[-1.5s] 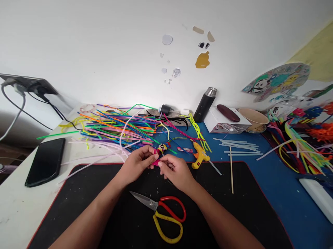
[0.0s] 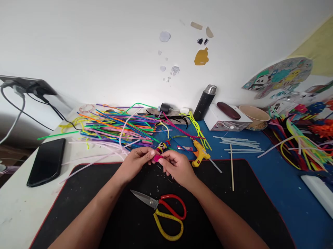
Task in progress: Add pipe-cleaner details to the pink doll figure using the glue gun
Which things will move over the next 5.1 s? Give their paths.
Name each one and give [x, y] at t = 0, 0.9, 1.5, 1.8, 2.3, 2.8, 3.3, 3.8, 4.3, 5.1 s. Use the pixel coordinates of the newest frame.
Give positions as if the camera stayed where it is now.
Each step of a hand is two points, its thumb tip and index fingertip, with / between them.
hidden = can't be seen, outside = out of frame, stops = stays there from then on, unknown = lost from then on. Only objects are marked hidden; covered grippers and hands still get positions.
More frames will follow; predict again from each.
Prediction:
left hand: [157, 152]/[158, 159] [160, 162]/[161, 153] [160, 162]/[163, 155] [160, 161]/[162, 158] [159, 161]/[160, 158] [160, 161]/[157, 161] [160, 157]/[158, 156] [161, 154]/[160, 153] [163, 155]/[162, 156] [163, 159]/[164, 157]

